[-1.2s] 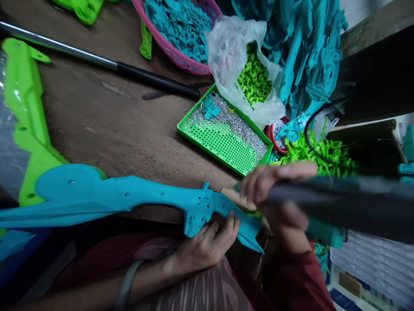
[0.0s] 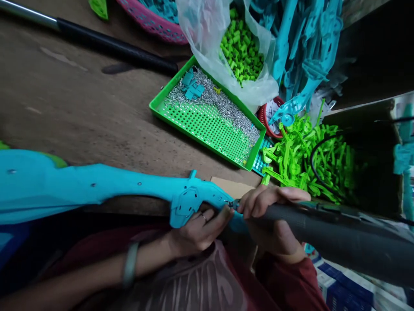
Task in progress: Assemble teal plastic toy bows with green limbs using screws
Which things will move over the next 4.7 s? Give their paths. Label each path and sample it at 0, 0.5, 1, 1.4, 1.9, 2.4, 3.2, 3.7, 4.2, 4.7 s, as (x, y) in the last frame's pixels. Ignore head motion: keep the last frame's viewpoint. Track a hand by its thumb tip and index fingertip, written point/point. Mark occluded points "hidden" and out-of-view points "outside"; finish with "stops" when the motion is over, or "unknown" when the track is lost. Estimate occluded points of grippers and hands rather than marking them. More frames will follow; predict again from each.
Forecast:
grey electric screwdriver: (336, 238) (314, 238) (332, 106) (283, 79) (278, 76) (316, 119) outside outside outside (398, 148)
left hand: (216, 223)/(232, 215) (217, 224)/(231, 216) (219, 218)/(233, 212) (225, 220)/(233, 212) (220, 220)/(229, 208) (219, 208)/(222, 202) (285, 223)/(294, 217) (333, 204)/(282, 194) (283, 153)/(264, 150) (315, 136)/(287, 139)
right hand: (286, 232)/(298, 200) (251, 223)/(266, 200) (272, 108)/(257, 105) (243, 76)/(246, 69) (243, 69)/(243, 66) unknown

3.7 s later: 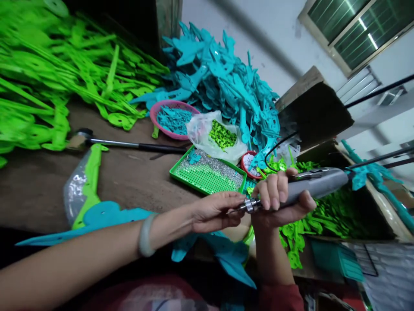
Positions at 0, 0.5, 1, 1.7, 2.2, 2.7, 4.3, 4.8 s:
grey electric screwdriver: (304, 188) (316, 171) (311, 170) (322, 176) (322, 176) (328, 177) (258, 246) (275, 176)
left hand: (250, 202)/(241, 209) (244, 185)/(235, 186) (257, 172)/(250, 177) (247, 186)/(244, 181) (258, 174)/(252, 180) (231, 195)/(230, 195) (220, 281)/(233, 281) (230, 269)/(243, 262)
right hand: (311, 196)/(298, 174) (309, 167)/(303, 155) (293, 162)/(291, 156) (302, 165)/(302, 159) (301, 166)/(301, 159) (307, 167)/(306, 161) (233, 252)/(231, 235) (257, 183)/(263, 176)

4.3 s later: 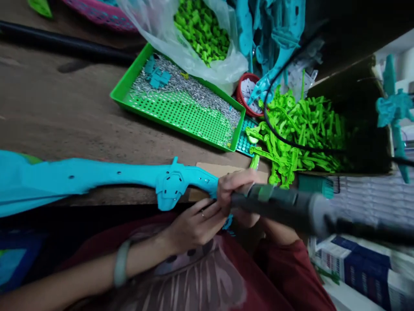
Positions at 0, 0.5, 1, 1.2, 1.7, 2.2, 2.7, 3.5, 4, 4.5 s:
teal toy bow with green limbs: (146, 175) (146, 179) (143, 190) (135, 192) (142, 200) (139, 198) (140, 192) (147, 189) (125, 189) (99, 203)
grey electric screwdriver: (278, 206) (301, 101) (336, 159) stops
left hand: (218, 219)/(231, 217) (227, 208)/(240, 201) (232, 221)/(260, 211) (238, 224)/(268, 211) (216, 229)/(239, 216) (214, 225)/(240, 205) (209, 224)/(242, 204) (210, 224)/(232, 210) (224, 224)/(222, 226) (218, 248)/(211, 238)
right hand: (234, 206)/(229, 186) (268, 116)/(274, 107) (247, 225)/(238, 216) (237, 231)/(237, 218) (252, 215)/(244, 205) (234, 230)/(233, 227) (232, 250)/(223, 228) (237, 239)/(244, 223) (233, 228)/(228, 238) (250, 205)/(239, 196)

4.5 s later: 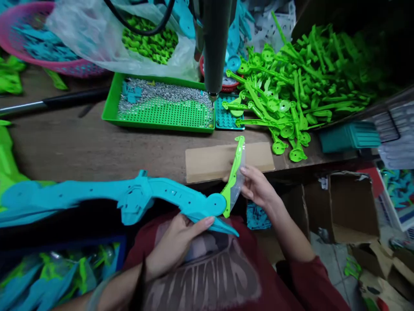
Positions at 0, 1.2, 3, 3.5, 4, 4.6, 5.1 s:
teal toy bow with green limbs: (109, 190) (97, 169) (108, 162) (106, 161) (109, 162) (112, 163) (117, 164)
grey electric screwdriver: (215, 39) (215, 39) (210, 92) (233, 150) (193, 54) (200, 55) (232, 187)
left hand: (213, 216)/(214, 211) (210, 200)/(218, 208) (217, 176)/(220, 183) (215, 176)/(218, 182) unknown
right hand: (239, 173)/(232, 169) (240, 69)/(237, 56) (193, 95)/(195, 89) (197, 177)/(205, 163) (187, 81)/(189, 71) (190, 82)/(196, 70) (224, 204)/(214, 200)

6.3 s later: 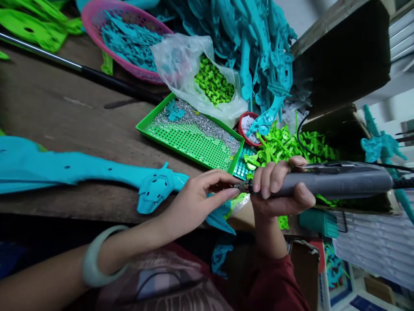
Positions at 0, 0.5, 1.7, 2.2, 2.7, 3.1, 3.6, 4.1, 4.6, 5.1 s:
teal toy bow with green limbs: (129, 175) (129, 175) (126, 179) (131, 179) (126, 193) (123, 191) (127, 192) (128, 190) (126, 190) (122, 197)
grey electric screwdriver: (323, 181) (319, 173) (287, 235) (277, 240) (313, 94) stops
left hand: (238, 192)/(240, 186) (203, 161)/(209, 147) (217, 223)/(227, 215) (219, 225)/(229, 217) (185, 213)/(188, 197) (184, 205)/(177, 191) (185, 208)/(183, 190) (188, 206)/(182, 192) (188, 208)/(184, 190) (198, 200)/(200, 198)
right hand: (300, 185)/(302, 165) (270, 173)/(279, 156) (264, 257)/(250, 236) (262, 261)/(252, 229) (257, 162)/(254, 159) (247, 124)/(246, 122) (253, 118)/(248, 119) (251, 119)/(249, 117) (231, 155)/(229, 154) (208, 200)/(212, 201)

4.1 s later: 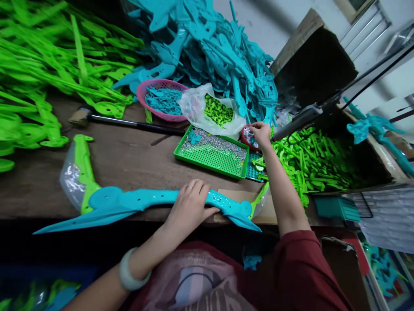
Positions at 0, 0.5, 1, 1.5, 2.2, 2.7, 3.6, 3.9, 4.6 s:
teal toy bow with green limbs: (173, 197) (173, 195) (181, 191) (172, 196) (172, 195) (171, 195) (170, 194) (168, 195) (166, 206)
mallet with metal shaft and black grip: (131, 124) (131, 124) (131, 124) (131, 124) (131, 124) (131, 124) (131, 124) (131, 124) (121, 118)
left hand: (216, 204)/(209, 193) (216, 205)/(211, 191) (225, 190)/(226, 188) (213, 202)/(213, 192) (210, 200)/(212, 192) (210, 199)/(211, 193) (210, 199)/(213, 193) (210, 200)/(211, 193) (55, 235)/(71, 226)
right hand: (250, 128)/(248, 127) (240, 157)/(239, 156) (231, 189)/(234, 188) (238, 187)/(237, 187) (229, 202)/(225, 204) (228, 202)/(225, 204) (227, 202)/(226, 204) (228, 204)/(226, 206) (125, 129)/(123, 123)

